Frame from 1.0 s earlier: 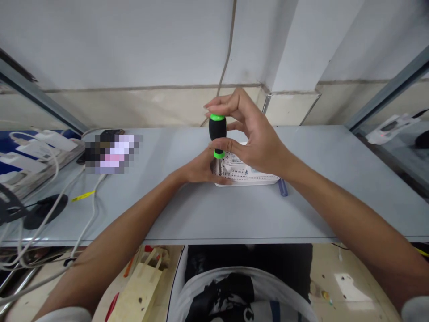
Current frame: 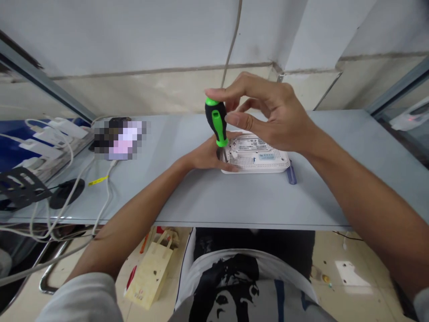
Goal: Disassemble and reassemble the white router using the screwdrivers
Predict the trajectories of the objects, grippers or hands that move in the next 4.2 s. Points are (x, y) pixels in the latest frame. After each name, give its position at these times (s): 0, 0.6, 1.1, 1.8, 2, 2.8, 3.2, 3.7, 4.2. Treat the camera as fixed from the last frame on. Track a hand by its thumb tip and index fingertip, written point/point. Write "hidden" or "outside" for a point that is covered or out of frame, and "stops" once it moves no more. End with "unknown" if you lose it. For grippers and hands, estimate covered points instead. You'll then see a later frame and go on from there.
right hand: (224, 126)/(221, 110) (225, 127)/(229, 108) (217, 118)/(208, 103) (219, 122)/(210, 105) (220, 113)/(202, 104) (218, 122)/(216, 106) (223, 115)/(222, 111) (222, 124)/(201, 106) (218, 123)/(201, 111)

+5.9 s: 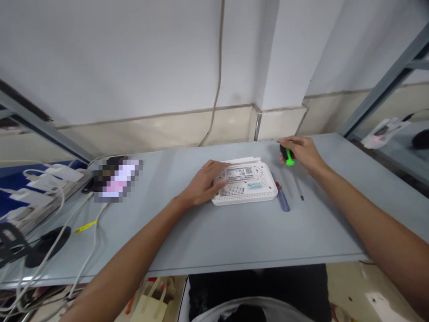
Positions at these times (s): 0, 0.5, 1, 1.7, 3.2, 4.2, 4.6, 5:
green and black screwdriver: (290, 164) (284, 173) (287, 174) (286, 174) (286, 172) (284, 176) stops
left hand: (230, 180)/(234, 167) (222, 169)/(227, 165) (222, 170)/(226, 164) (223, 173)/(227, 169) (224, 170)/(230, 169) (214, 164)/(218, 169) stops
right hand: (279, 140)/(279, 143) (276, 152)/(276, 156) (286, 143)/(283, 151) (275, 159)/(274, 164) (273, 165)/(274, 153) (277, 150)/(277, 155) (275, 153)/(275, 156) (278, 153)/(272, 154)

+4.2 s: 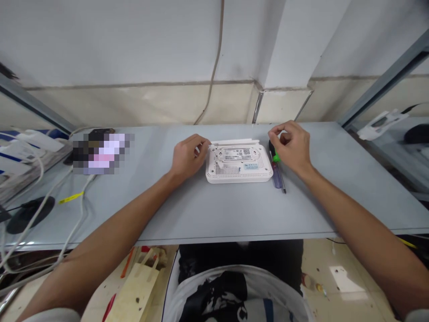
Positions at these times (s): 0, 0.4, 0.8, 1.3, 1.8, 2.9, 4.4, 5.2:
green and black screwdriver: (276, 159) (276, 159) (276, 159) (276, 159) (276, 159) (276, 159) (276, 159) (285, 150)

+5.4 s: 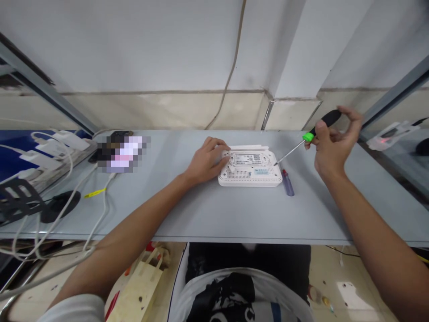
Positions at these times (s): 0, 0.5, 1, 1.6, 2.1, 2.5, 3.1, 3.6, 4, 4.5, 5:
green and black screwdriver: (310, 136) (298, 127) (284, 128) (286, 128) (284, 130) (296, 128) (288, 131) stops
left hand: (228, 156)/(231, 151) (237, 175)/(241, 153) (238, 182)/(243, 151) stops
right hand: (316, 125)/(336, 111) (289, 129)/(316, 102) (268, 119)/(295, 115) (273, 117)/(284, 109) (275, 117)/(284, 109) (296, 118)/(285, 103) (285, 118)/(283, 108) (287, 113)/(290, 105) (287, 115)/(287, 100) (283, 110)/(293, 107) (295, 109)/(283, 96)

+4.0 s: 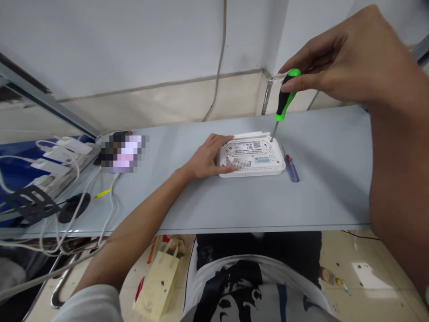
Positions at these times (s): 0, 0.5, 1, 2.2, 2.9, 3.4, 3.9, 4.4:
right hand: (285, 93)/(282, 75) (279, 87)/(290, 82) (292, 83)/(276, 70) (270, 81)/(280, 64) (272, 91)/(269, 85) (274, 92)/(267, 83) (272, 92)/(261, 76) (273, 91)/(263, 68)

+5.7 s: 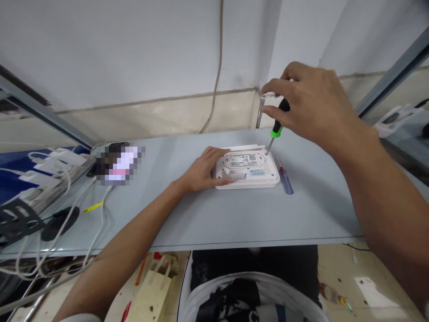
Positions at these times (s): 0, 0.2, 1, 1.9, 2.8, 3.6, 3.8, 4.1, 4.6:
green and black screwdriver: (278, 126) (279, 124) (279, 128) (273, 126) (274, 122) (284, 108) (276, 105) (258, 119) (253, 118)
left hand: (233, 183)/(234, 152) (234, 183)/(235, 152) (233, 183)/(235, 152) (233, 183)/(234, 152) (235, 184)/(234, 153) (234, 184)/(235, 154) (234, 183)/(241, 162) (237, 184)/(246, 165) (231, 174)/(239, 154)
right hand: (266, 108)/(262, 97) (283, 113)/(254, 92) (254, 111)/(261, 91) (263, 109)/(264, 102) (270, 107)/(260, 89) (277, 100)/(266, 96) (278, 87)/(275, 85) (256, 104)/(255, 107) (254, 98)/(252, 111)

